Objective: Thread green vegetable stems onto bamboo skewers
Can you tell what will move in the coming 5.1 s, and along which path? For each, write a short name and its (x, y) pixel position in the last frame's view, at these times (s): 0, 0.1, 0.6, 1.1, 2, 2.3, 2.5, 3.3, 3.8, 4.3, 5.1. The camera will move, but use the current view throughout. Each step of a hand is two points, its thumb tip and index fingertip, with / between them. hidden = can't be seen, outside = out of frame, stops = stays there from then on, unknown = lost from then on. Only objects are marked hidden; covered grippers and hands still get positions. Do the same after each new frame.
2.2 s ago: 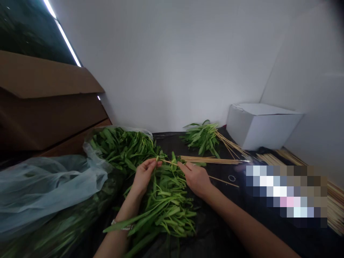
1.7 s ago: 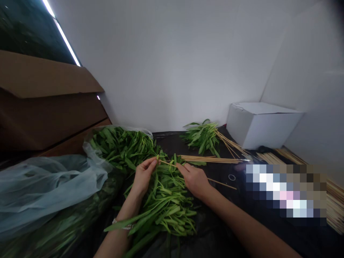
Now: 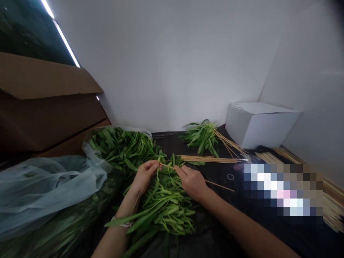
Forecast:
bamboo skewer: (196, 176) (196, 176) (197, 178) (199, 176) (202, 171) (200, 172) (194, 174) (195, 175) stops
leafy green stem: (158, 173) (158, 173) (159, 175) (163, 173) (172, 162) hidden hidden hidden hidden hidden hidden
leafy green stem: hidden hidden hidden hidden (161, 174) (150, 170) (152, 171) (156, 173) (156, 173) (158, 174) (160, 175)
left hand: (160, 163)/(161, 166) (160, 164)/(161, 166) (161, 165)/(162, 166) (166, 167)/(165, 165) (168, 171)/(167, 171) (150, 158)/(149, 155) (154, 159)/(154, 156) (158, 162)/(158, 159) (159, 162)/(158, 162) (160, 164)/(160, 163) (161, 166)/(160, 164)
right hand: (182, 175)/(174, 166) (182, 175)/(174, 167) (182, 175)/(174, 167) (183, 173)/(175, 165) (189, 166)/(181, 158) (188, 168)/(179, 160) (183, 172)/(175, 164) (182, 173)/(175, 166) stops

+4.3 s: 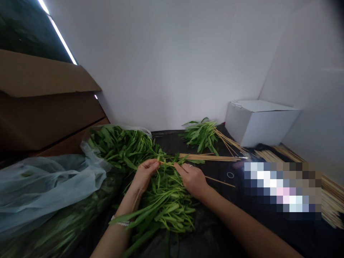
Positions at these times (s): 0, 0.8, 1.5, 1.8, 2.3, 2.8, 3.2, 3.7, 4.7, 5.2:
bamboo skewer: (197, 174) (196, 176) (206, 164) (204, 165) (204, 166) (202, 167) (203, 166) (196, 167) (195, 173) (196, 175)
leafy green stem: (158, 173) (160, 174) (173, 158) hidden hidden hidden hidden hidden hidden hidden
leafy green stem: hidden hidden (143, 214) (144, 213) (153, 188) (160, 190) (159, 187) (157, 183) stops
left hand: (160, 163)/(159, 162) (161, 165)/(160, 163) (165, 170)/(161, 174) (174, 194)/(171, 193) (157, 163)/(156, 167) (170, 170)/(168, 175) (163, 166)/(160, 169) (153, 157)/(155, 154) (156, 158)/(160, 156) (159, 160)/(160, 156)
right hand: (182, 171)/(174, 164) (182, 173)/(173, 166) (193, 158)/(186, 151) (191, 161)/(184, 154) (190, 160)/(183, 154) (188, 161)/(182, 155) (190, 160)/(183, 154) (186, 164)/(179, 157) (181, 170)/(174, 164) (181, 172)/(174, 165)

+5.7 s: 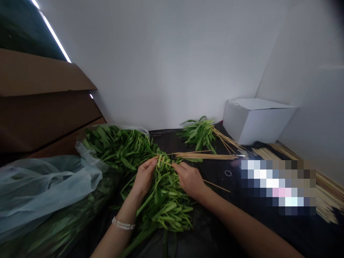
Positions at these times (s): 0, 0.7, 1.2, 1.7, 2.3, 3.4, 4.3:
bamboo skewer: (193, 176) (194, 176) (190, 169) (183, 145) (209, 137) hidden hidden
leafy green stem: (156, 183) (156, 184) (154, 182) (148, 147) (194, 132) hidden hidden
left hand: (159, 160)/(160, 157) (160, 161)/(163, 161) (164, 165)/(162, 160) (163, 167)/(141, 147) (173, 185)/(174, 173) (168, 170)/(171, 169) (161, 164)/(162, 164)
right hand: (180, 172)/(171, 164) (180, 173)/(172, 165) (178, 169)/(172, 162) (192, 152)/(189, 150) (213, 144)/(210, 142) (204, 142)/(198, 139) (195, 154)/(191, 151)

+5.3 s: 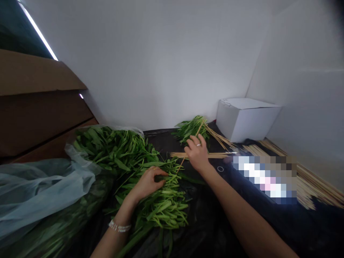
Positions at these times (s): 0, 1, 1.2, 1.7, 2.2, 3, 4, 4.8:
bamboo skewer: (191, 145) (191, 152) (189, 154) (182, 161) (182, 164) (183, 165) (185, 167) (186, 168)
leafy green stem: (155, 183) (146, 184) (144, 179) (143, 176) (147, 176) (148, 177) (150, 177) (151, 178)
left hand: (163, 181)/(168, 177) (154, 162)/(155, 161) (147, 159)/(147, 153) (145, 158)/(142, 155) (144, 158)/(144, 154) (147, 159)/(146, 156) (148, 160)/(148, 160) (151, 160)/(150, 159)
right hand: (186, 147)/(185, 151) (181, 150)/(180, 141) (178, 152)/(176, 143) (171, 162)/(166, 154) (172, 165)/(163, 157) (172, 166)/(164, 157) stops

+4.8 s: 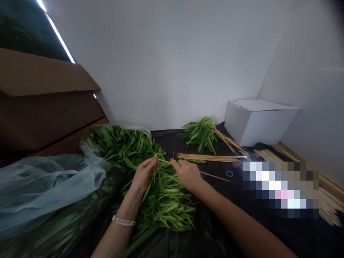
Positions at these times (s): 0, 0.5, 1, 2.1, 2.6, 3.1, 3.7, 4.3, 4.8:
bamboo skewer: (193, 170) (193, 172) (193, 168) (190, 169) (190, 170) (192, 171) (191, 172) (200, 160) (201, 159)
leafy green stem: (159, 178) (161, 179) (162, 176) (161, 177) (161, 177) (162, 177) (162, 177) (172, 157) (177, 151)
leafy green stem: hidden hidden hidden (147, 175) (149, 174) (152, 174) (154, 175) (170, 159) hidden
left hand: (158, 160)/(157, 159) (164, 163)/(163, 164) (162, 163)/(162, 163) (153, 158)/(153, 156) (155, 158)/(153, 157) (156, 160)/(155, 157) (157, 161)/(155, 160) (147, 155)/(149, 155) (175, 181)/(177, 178)
right hand: (178, 169)/(171, 160) (176, 170)/(170, 161) (179, 166)/(174, 158) (177, 168)/(172, 161) (178, 169)/(171, 161) (178, 170)/(171, 161) (177, 171)/(170, 162) (188, 152)/(185, 147) (190, 149)/(187, 145)

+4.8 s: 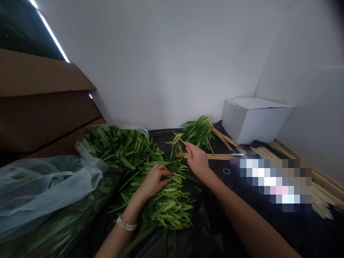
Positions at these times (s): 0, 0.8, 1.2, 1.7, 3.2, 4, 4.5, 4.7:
bamboo skewer: (198, 158) (195, 158) (186, 163) (187, 165) (190, 168) (191, 170) (187, 168) (187, 170)
leafy green stem: (174, 150) (171, 152) (158, 166) (160, 177) (160, 177) (161, 178) (158, 179) (158, 180)
leafy green stem: (161, 178) (141, 157) (146, 164) (149, 168) (151, 170) (154, 175) stops
left hand: (172, 181)/(175, 177) (141, 154)/(140, 153) (146, 156)/(148, 151) (151, 157)/(151, 152) (154, 158)/(153, 156) (157, 161)/(155, 162) (157, 161)/(156, 161) (159, 162)/(157, 164)
right hand: (187, 148)/(184, 144) (184, 151)/(181, 146) (176, 163)/(168, 157) (176, 166)/(169, 159) (176, 167)/(168, 160) (175, 169)/(167, 161) stops

